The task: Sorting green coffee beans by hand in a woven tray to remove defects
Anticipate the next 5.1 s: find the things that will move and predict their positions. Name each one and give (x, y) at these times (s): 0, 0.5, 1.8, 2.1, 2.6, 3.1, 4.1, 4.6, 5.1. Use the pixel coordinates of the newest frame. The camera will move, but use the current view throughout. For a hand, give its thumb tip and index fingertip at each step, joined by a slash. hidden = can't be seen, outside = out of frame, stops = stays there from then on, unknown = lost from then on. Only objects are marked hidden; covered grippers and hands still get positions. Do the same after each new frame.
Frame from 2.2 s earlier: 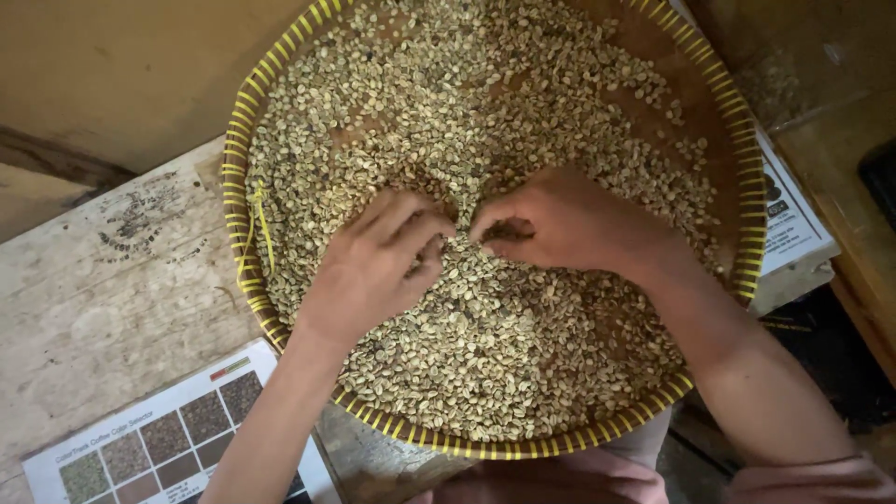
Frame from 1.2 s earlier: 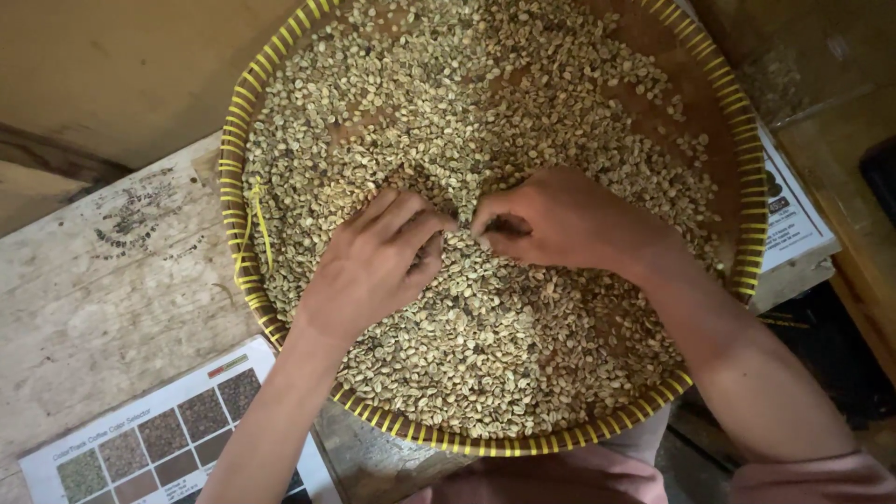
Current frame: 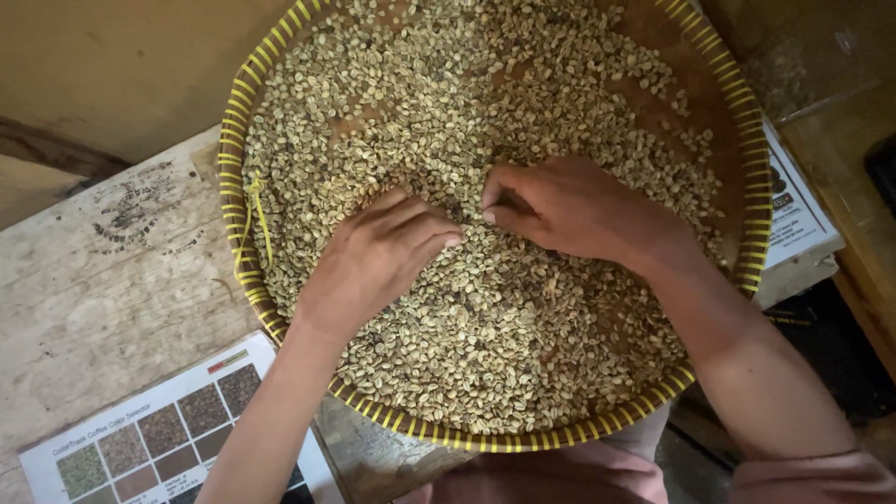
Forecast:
handful of dark defective coffee beans: (512, 202) hidden hidden (545, 151) (483, 259) (485, 244) (514, 193) (529, 167) (535, 175)
left hand: (460, 242)/(463, 237) (459, 239)/(455, 231) (413, 203)/(438, 190) (443, 225)/(452, 210) (421, 206)/(434, 196) (418, 208)/(433, 195) (394, 204)/(425, 194) (431, 215)/(437, 205) (477, 266)/(461, 246)
right hand: (498, 217)/(490, 210) (490, 211)/(478, 225) (532, 150)/(505, 154) (516, 160)/(515, 151) (463, 276)/(445, 262) (464, 256)/(452, 249) (455, 241)/(463, 205) (504, 177)/(508, 167) (509, 191)/(511, 183)

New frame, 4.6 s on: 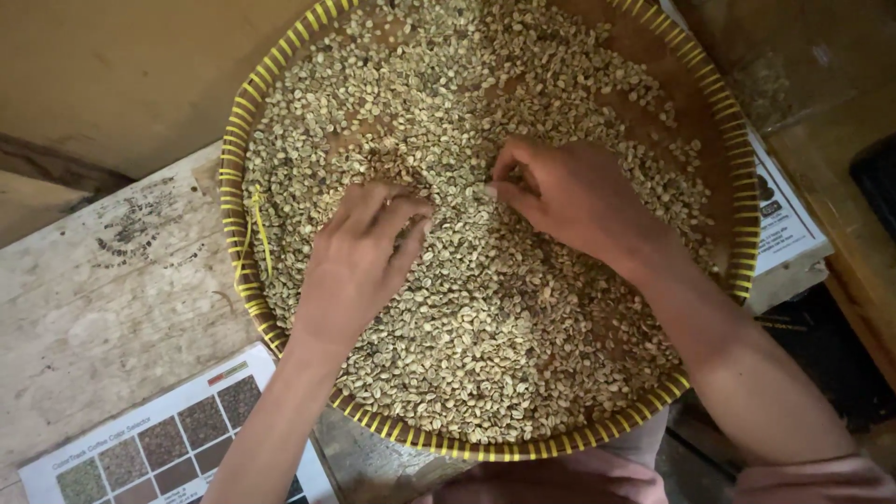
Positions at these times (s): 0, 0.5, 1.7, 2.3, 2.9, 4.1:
handful of dark defective coffee beans: (519, 178) (526, 186) (493, 232) (527, 233) (507, 256) (512, 234)
left hand: (425, 226)/(430, 217) (471, 276)/(455, 256) (444, 241)/(447, 236) (451, 257)/(456, 249) (453, 256)/(453, 253) (467, 262)/(460, 259)
right hand: (495, 188)/(500, 178) (501, 201)/(502, 194) (484, 254)/(467, 225) (506, 265)/(494, 244) (496, 279)/(480, 259) (490, 257)/(458, 242)

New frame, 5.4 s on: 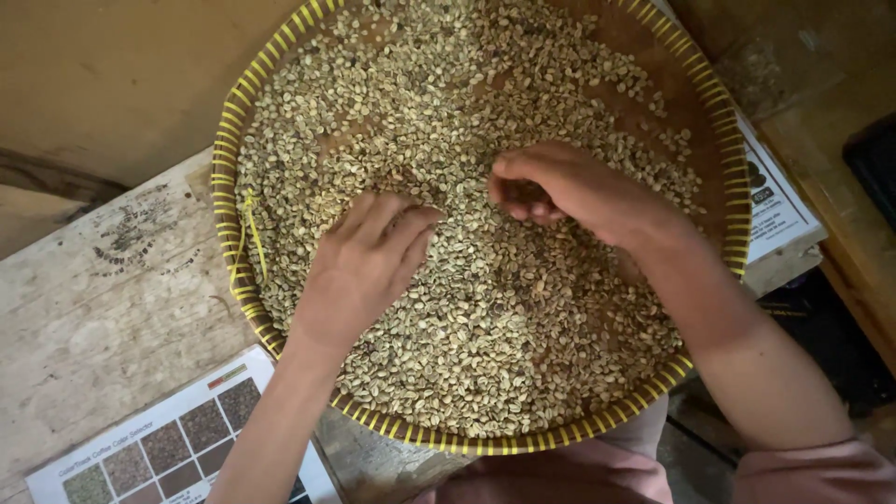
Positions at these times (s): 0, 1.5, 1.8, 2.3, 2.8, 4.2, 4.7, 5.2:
handful of dark defective coffee beans: (524, 193) hidden (508, 177) hidden hidden hidden hidden hidden
small bunch of dark defective coffee beans: hidden (426, 236) (421, 250) (412, 271) hidden hidden hidden hidden
left hand: (429, 227)/(436, 223) (466, 276)/(468, 253) (432, 252)/(440, 241) (431, 260)/(434, 255) (423, 256)/(435, 253) (403, 234)/(429, 226) (411, 230)/(425, 221) (448, 258)/(443, 235)
right hand: (496, 159)/(499, 213) (470, 201)/(474, 175) (491, 195)/(484, 184) (493, 217)/(469, 205) (497, 204)/(469, 175) (468, 260)/(447, 245) (471, 254)/(452, 229) (488, 192)/(472, 184)

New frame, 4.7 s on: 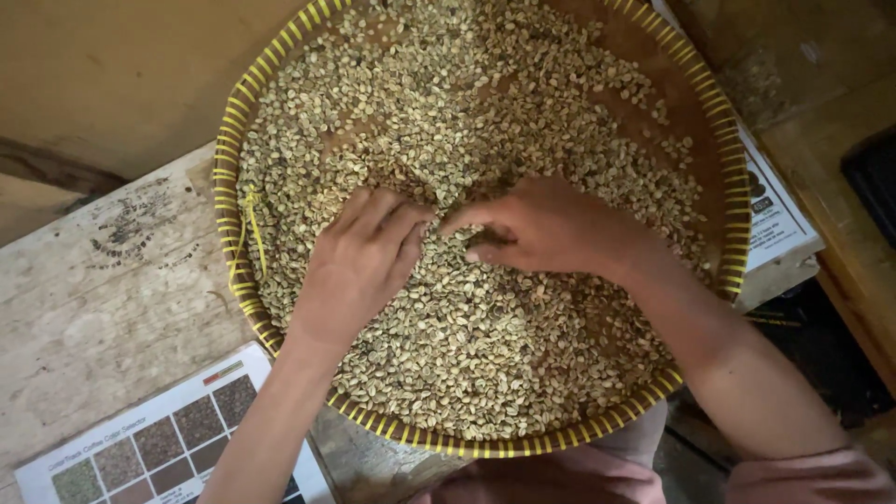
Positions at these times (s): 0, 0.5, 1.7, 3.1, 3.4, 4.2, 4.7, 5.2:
handful of dark defective coffee beans: hidden hidden (501, 234) (507, 226) (480, 246) (521, 171) (525, 168) (536, 151)
left hand: (413, 229)/(428, 220) (449, 259)/(446, 235) (430, 241)/(436, 238) (436, 248)/(433, 240) (439, 242)/(440, 237) (432, 243)/(440, 237) (366, 202)/(391, 177) (427, 237)/(468, 223)
right hand: (473, 255)/(454, 230) (491, 194)/(476, 185) (490, 250)/(474, 234) (477, 193)/(473, 232) (449, 196)/(429, 239) (509, 142)/(477, 142) (506, 145)/(474, 134) (533, 122)/(498, 110)

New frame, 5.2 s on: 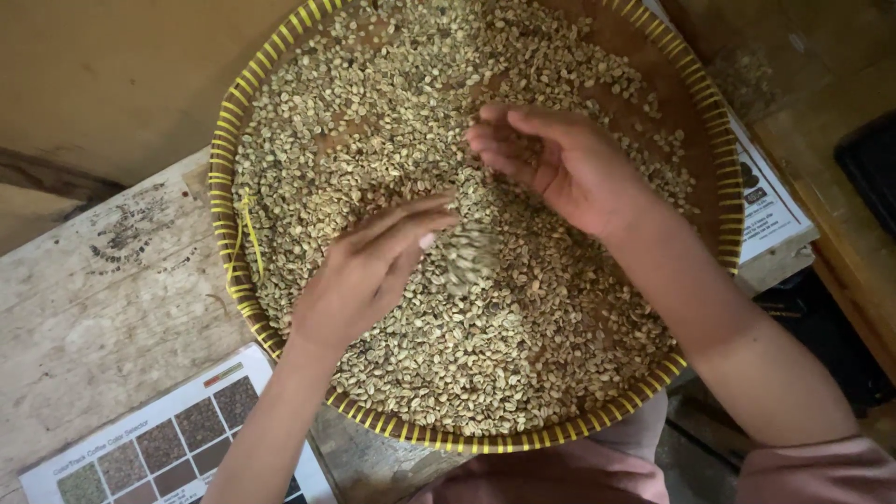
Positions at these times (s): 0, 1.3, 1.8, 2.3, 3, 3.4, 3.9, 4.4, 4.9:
handful of dark defective coffee beans: (526, 148) (530, 156) (541, 157) hidden hidden hidden (484, 239) (498, 213) (523, 232)
left hand: (420, 236)/(459, 221) (372, 221)/(414, 187) (406, 222)/(415, 173) (386, 217)/(415, 208) (375, 229)/(400, 195) (383, 216)/(396, 197) (388, 216)/(398, 201) (437, 244)/(427, 223) (434, 245)/(440, 245)
right hand: (522, 119)/(488, 109) (502, 132)/(477, 118) (503, 125)/(486, 133) (490, 133)/(478, 141) (468, 263)/(445, 255) (474, 207)/(462, 197) (462, 261)/(450, 242) (476, 232)/(478, 220) (508, 262)/(492, 251)

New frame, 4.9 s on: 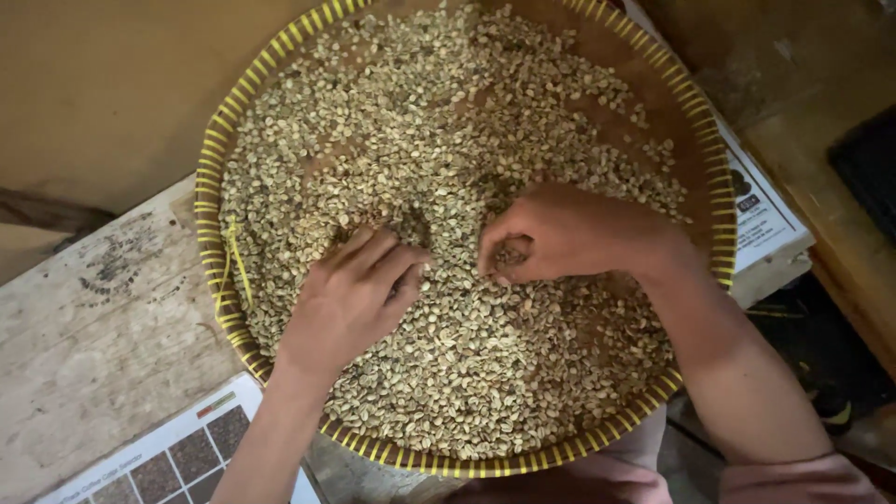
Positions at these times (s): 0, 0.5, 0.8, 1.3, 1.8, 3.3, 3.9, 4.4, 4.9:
handful of dark defective coffee beans: (511, 252) (470, 285) (466, 294) (465, 295) hidden hidden hidden hidden (484, 261)
left hand: (421, 269)/(427, 269) (392, 250)/(408, 249) (390, 251)/(406, 250) (391, 250)/(405, 250) (355, 236)/(370, 226) (356, 240)/(403, 208) (453, 301)/(448, 276) (431, 272)/(430, 260) (400, 258)/(416, 257)
right hand: (496, 284)/(481, 272) (455, 306)/(440, 298) (457, 313)/(437, 300) (456, 317)/(441, 300) (470, 224)/(464, 232) (484, 184)/(451, 185) (477, 184)/(458, 208) (471, 210)/(457, 228) (466, 295)/(444, 277)

